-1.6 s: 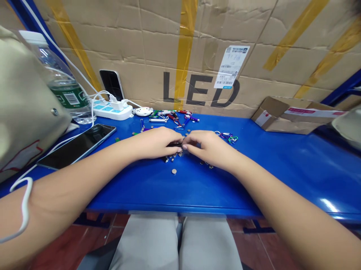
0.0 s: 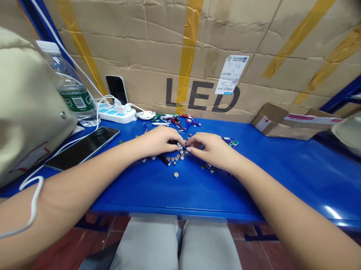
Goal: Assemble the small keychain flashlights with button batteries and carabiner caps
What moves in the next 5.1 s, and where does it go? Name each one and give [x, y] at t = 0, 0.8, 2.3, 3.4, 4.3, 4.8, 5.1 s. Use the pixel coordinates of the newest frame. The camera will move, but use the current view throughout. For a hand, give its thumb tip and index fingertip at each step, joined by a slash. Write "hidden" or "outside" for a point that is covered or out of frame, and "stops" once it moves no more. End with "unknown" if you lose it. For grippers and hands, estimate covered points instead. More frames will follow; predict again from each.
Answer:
black flashlight body: [175, 143] [179, 142] [183, 139] [179, 134] [176, 135] stops
left hand: [179, 147]/[185, 147] [182, 145]/[184, 143] [188, 145]/[190, 138] [184, 143]/[186, 130] [184, 141]/[185, 136] [183, 134]/[190, 127] [184, 139]/[189, 129]
right hand: [190, 149]/[187, 147] [186, 147]/[184, 149] [191, 151]/[192, 151] [191, 151]/[190, 151] [206, 144]/[206, 146] [206, 146]/[202, 146] [205, 135]/[201, 131]

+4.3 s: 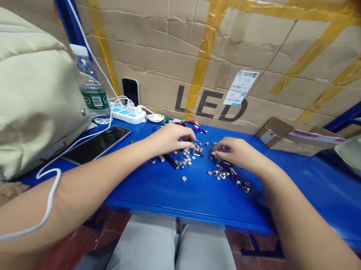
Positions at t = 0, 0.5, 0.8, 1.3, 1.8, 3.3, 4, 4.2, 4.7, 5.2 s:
black flashlight body: [187, 140] [186, 136] [187, 138] [189, 141] [194, 140] [190, 138] [189, 137] [189, 138] [189, 140] [188, 144]
left hand: [194, 146]/[195, 141] [194, 140]/[200, 134] [193, 144]/[199, 136] [196, 148]/[196, 145] [197, 143]/[199, 140] [195, 144]/[196, 139] [195, 145]/[196, 138] [195, 144]/[195, 139] [194, 146]/[196, 142] [194, 148]/[198, 146]
right hand: [213, 151]/[213, 153] [212, 153]/[208, 152] [213, 142]/[209, 138] [201, 139]/[200, 137] [202, 139]/[204, 143] [201, 154]/[200, 156] [208, 146]/[205, 144] [214, 161]/[214, 162] [204, 154]/[202, 153] [203, 146]/[197, 136]

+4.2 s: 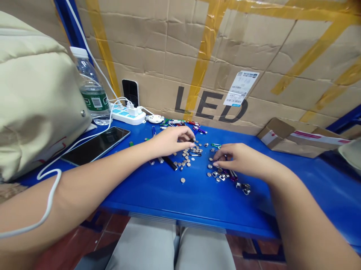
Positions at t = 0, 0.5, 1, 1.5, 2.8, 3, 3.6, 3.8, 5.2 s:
black flashlight body: [188, 139] [188, 141] [187, 145] [196, 144] [184, 131] [186, 134] [187, 139] [188, 140] [195, 144]
blue carabiner cap: hidden hidden hidden hidden [236, 165] [236, 165] [232, 163] [232, 155] [201, 142]
silver button battery: hidden [201, 153] [199, 147] [203, 145] hidden hidden hidden hidden hidden
left hand: [194, 146]/[194, 140] [193, 148]/[195, 143] [193, 149]/[198, 147] [199, 147]/[203, 144] [192, 133]/[193, 132] [193, 136]/[195, 134] [195, 142]/[197, 139] [195, 142]/[198, 140] [205, 147]/[194, 155]
right hand: [213, 163]/[214, 163] [203, 156]/[201, 155] [203, 147]/[196, 137] [204, 144]/[203, 138] [231, 149]/[230, 152] [225, 156]/[227, 160] [226, 157]/[227, 161] [227, 152]/[227, 155] [202, 147]/[202, 152]

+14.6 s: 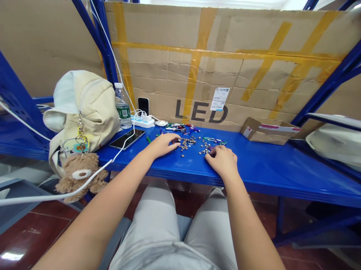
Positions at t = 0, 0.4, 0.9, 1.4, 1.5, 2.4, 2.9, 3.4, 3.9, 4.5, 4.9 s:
left hand: [180, 144]/[181, 139] [179, 144]/[181, 139] [179, 144]/[182, 140] [179, 145]/[182, 140] [179, 145]/[182, 140] [180, 149]/[182, 147] stops
right hand: [209, 154]/[211, 157] [213, 158]/[211, 156] [209, 158]/[208, 157] [207, 157]/[207, 156] [206, 160]/[205, 158] [183, 145]/[182, 142] [182, 156]/[182, 155] [183, 148]/[184, 143] [190, 149]/[188, 148] [191, 150]/[190, 150] [190, 150]/[190, 152]

